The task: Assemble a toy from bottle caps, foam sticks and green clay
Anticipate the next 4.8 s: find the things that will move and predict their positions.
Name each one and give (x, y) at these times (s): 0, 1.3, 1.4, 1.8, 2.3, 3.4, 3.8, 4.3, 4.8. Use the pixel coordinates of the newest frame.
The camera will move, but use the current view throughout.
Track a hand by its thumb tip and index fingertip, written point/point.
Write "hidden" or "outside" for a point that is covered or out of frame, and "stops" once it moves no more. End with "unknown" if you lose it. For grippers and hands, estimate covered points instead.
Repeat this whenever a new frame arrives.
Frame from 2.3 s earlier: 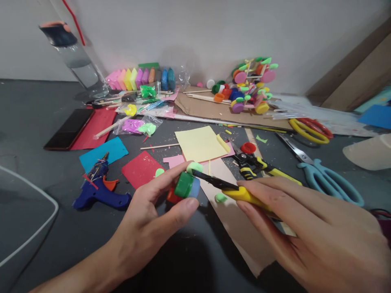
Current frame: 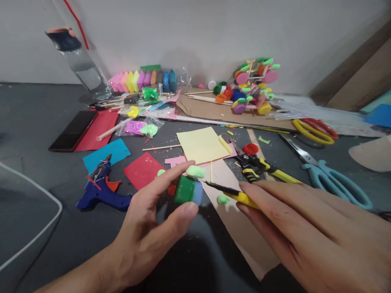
bottle-cap toy scooter with green clay seat: (186, 186) (188, 187) (188, 187) (188, 187) (191, 192) (205, 199) (201, 188) (203, 192) (203, 194)
yellow utility knife: (246, 199) (245, 197) (244, 198) (241, 198) (246, 174) (247, 189) stops
left hand: (194, 199)/(192, 166) (200, 198)/(198, 170) (200, 196)/(196, 169) (197, 199)/(195, 170) (193, 208)/(194, 181) (203, 224)/(210, 209) (193, 206)/(203, 195) (188, 219)/(190, 218) (203, 222)/(209, 212)
right hand: (254, 205)/(242, 190) (258, 206)/(246, 195) (254, 203)/(244, 192) (249, 207)/(239, 194) (248, 179)/(251, 181) (209, 227)/(212, 203) (206, 209)/(205, 197) (218, 209)/(211, 208) (224, 218)/(210, 218)

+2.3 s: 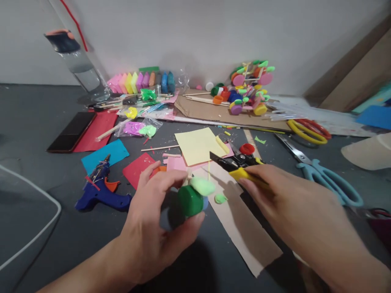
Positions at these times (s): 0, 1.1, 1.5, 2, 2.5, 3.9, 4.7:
bottle-cap toy scooter with green clay seat: (188, 190) (201, 198) (198, 187) (200, 191) stops
yellow utility knife: (242, 173) (241, 187) stops
left hand: (191, 207)/(191, 180) (201, 222)/(206, 207) (191, 205)/(200, 194) (186, 218)/(188, 217) (200, 220)/(206, 211) (200, 221)/(205, 211) (202, 218)/(207, 213)
right hand: (244, 178)/(247, 180) (205, 224)/(208, 201) (203, 207)/(202, 196) (215, 207)/(208, 207) (221, 215)/(208, 216) (218, 212)/(217, 223) (216, 211)/(213, 221)

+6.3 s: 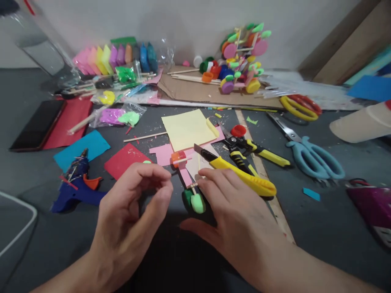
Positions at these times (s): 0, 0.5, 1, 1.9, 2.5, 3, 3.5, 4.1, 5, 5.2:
bottle-cap toy scooter with green clay seat: (189, 181) (188, 170) (174, 205) (154, 219) (163, 214) (165, 217) (163, 217) (164, 201) (170, 202) (171, 201)
left hand: (168, 181)/(171, 179) (163, 169)/(159, 164) (200, 231)/(198, 182) (194, 213)/(197, 190) (196, 228)/(197, 195) (213, 242)/(205, 209) (211, 241)/(199, 208) (196, 221)/(191, 194) (203, 221)/(213, 206) (205, 223)/(213, 211)
right hand: (184, 214)/(196, 186) (204, 184)/(199, 174) (204, 219)/(197, 193) (211, 210)/(193, 213) (198, 242)/(186, 197) (201, 226)/(188, 208) (204, 233)/(194, 206) (203, 222)/(194, 191) (210, 210)/(207, 202) (217, 214)/(205, 213)

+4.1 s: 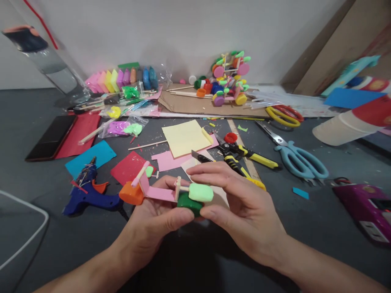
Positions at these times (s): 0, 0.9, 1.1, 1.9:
left hand: (193, 208)/(188, 189) (197, 206)/(205, 196) (198, 208)/(206, 201) (199, 212)/(201, 203)
right hand: (198, 209)/(190, 185) (204, 202)/(201, 193) (210, 205)/(199, 203) (206, 204)/(200, 202)

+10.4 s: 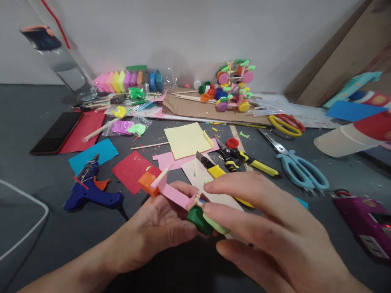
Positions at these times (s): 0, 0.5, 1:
bottle-cap toy scooter with green clay seat: (182, 201) (174, 205) (170, 222)
left hand: (201, 225)/(204, 202) (191, 217)/(202, 194) (189, 216)/(201, 198)
right hand: (220, 234)/(205, 214) (204, 213)/(199, 195) (211, 209)/(205, 190)

